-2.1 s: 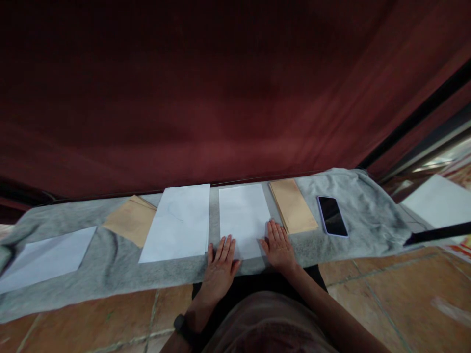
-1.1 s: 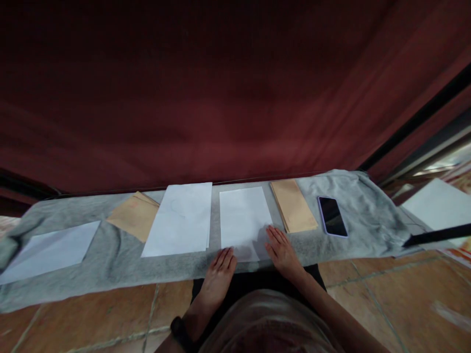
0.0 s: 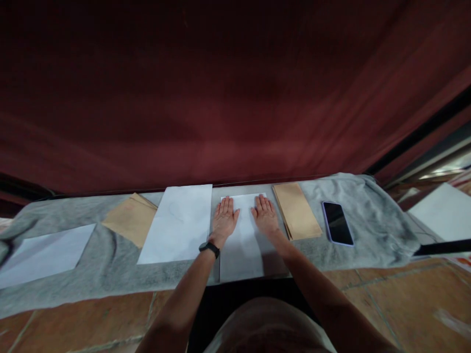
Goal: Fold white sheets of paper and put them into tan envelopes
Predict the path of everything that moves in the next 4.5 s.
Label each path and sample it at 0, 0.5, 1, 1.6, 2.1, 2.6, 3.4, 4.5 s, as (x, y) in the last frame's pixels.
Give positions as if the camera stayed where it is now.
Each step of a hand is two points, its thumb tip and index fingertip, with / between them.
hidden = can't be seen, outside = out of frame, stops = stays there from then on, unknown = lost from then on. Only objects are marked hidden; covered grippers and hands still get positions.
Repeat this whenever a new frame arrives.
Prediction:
left hand: (237, 211)/(231, 200) (243, 212)/(243, 200) (237, 209)/(236, 197) (235, 252)/(235, 235) (227, 275)/(240, 266) (223, 257)/(229, 254) (221, 237)/(220, 221) (237, 222)/(231, 210)
right hand: (253, 209)/(258, 198) (243, 209)/(242, 200) (249, 204)/(253, 194) (257, 231)/(256, 217) (269, 256)/(261, 242) (279, 251)/(272, 240) (272, 232)/(271, 223) (255, 226)/(260, 212)

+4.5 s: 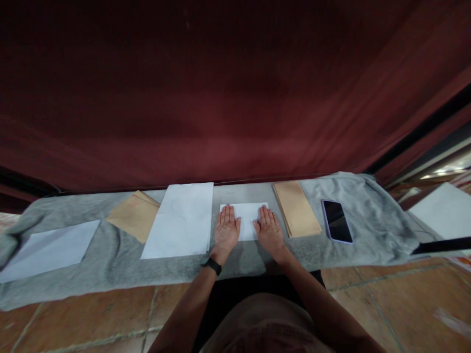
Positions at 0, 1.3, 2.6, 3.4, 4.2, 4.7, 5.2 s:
left hand: (238, 220)/(232, 207) (236, 217)/(231, 205) (242, 247)/(245, 229) (233, 247)/(229, 229) (243, 241)/(243, 224) (240, 224)/(237, 211) (232, 222)/(224, 211)
right hand: (256, 223)/(260, 209) (255, 215)/(262, 203) (242, 248)/(243, 231) (255, 243)/(261, 225) (250, 239)/(249, 224) (249, 224)/(251, 211) (260, 220)/(269, 208)

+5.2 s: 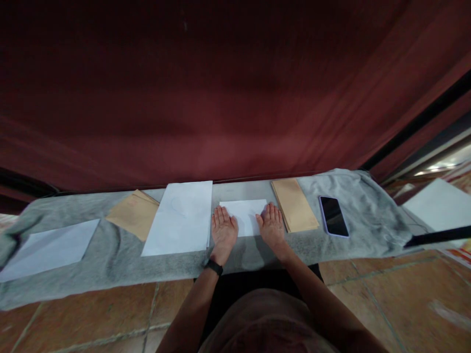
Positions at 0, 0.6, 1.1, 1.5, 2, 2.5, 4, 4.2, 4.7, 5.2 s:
white sheet of paper: (244, 218) (244, 218) (244, 218) (242, 217) (249, 200) (252, 221) stops
left hand: (231, 219)/(223, 208) (239, 214)/(238, 203) (228, 215)/(221, 205) (228, 214)/(224, 207) (222, 200)/(230, 200) (234, 223)/(224, 206) (234, 240)/(226, 226) (242, 235)/(239, 219) (245, 221)/(246, 208) (240, 219)/(235, 207)
right hand: (259, 217)/(267, 205) (246, 212)/(248, 202) (255, 214)/(261, 202) (255, 218)/(258, 204) (258, 213)/(254, 197) (270, 225)/(269, 218) (262, 243)/(271, 225) (261, 239)/(267, 221) (249, 220)/(248, 209) (254, 217)/(260, 204)

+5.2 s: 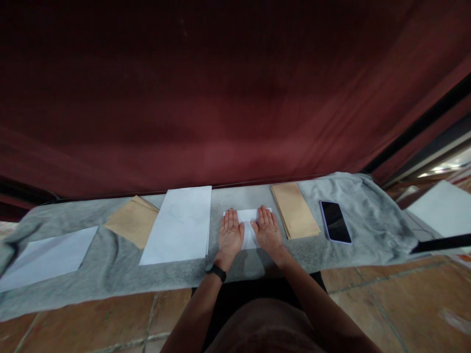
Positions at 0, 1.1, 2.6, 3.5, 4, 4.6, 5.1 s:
left hand: (240, 225)/(235, 213) (250, 246)/(253, 228) (251, 262)/(255, 247) (265, 233)/(262, 218) (269, 256)/(272, 239) (266, 274)/(264, 252) (257, 270)/(260, 251)
right hand: (253, 223)/(260, 210) (256, 238)/(254, 223) (255, 251)/(254, 234) (273, 268)/(275, 246) (266, 241)/(261, 227) (256, 220)/(253, 210) (258, 214)/(257, 213)

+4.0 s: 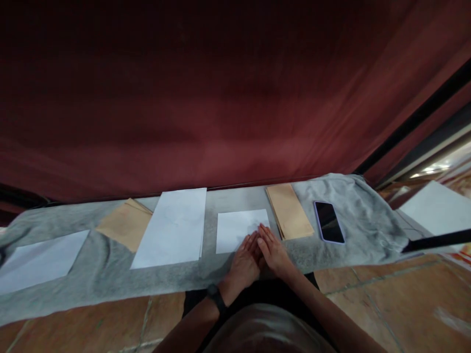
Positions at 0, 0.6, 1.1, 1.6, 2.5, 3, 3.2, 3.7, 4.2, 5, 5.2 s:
left hand: (262, 258)/(265, 241) (259, 277)/(258, 254) (251, 273)/(253, 253) (225, 249)/(221, 237) (234, 250)/(235, 235) (235, 258)/(228, 240) (232, 250)/(227, 233) (234, 227)/(231, 215) unknown
right hand: (259, 243)/(255, 229) (250, 222)/(247, 212) (252, 216)/(251, 215) (262, 220)/(261, 225) (252, 247)/(247, 233) (257, 256)/(259, 236) (257, 248)/(257, 231) (246, 221)/(246, 210) (257, 223)/(255, 210) (264, 224)/(259, 219) (268, 255)/(254, 242)

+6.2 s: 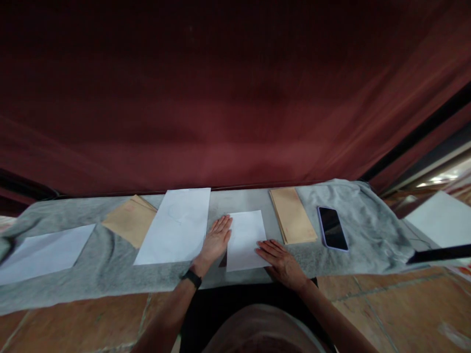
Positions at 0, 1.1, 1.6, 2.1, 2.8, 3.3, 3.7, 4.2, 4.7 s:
white sheet of paper: (247, 239) (247, 234) stops
left hand: (227, 233)/(233, 222) (229, 243)/(231, 249) (229, 231)/(228, 235) (229, 231)/(227, 234) (251, 238)/(248, 225) (245, 244)/(243, 227) (246, 243)/(244, 227) (245, 244)/(244, 228) (242, 242)/(235, 226)
right hand: (268, 266)/(256, 252) (265, 242)/(262, 245) (264, 232)/(265, 235) (261, 231)/(261, 222) (251, 243)/(248, 227) (258, 241)/(257, 226) (261, 241)/(262, 225) (246, 250)/(249, 233) (252, 248)/(258, 229)

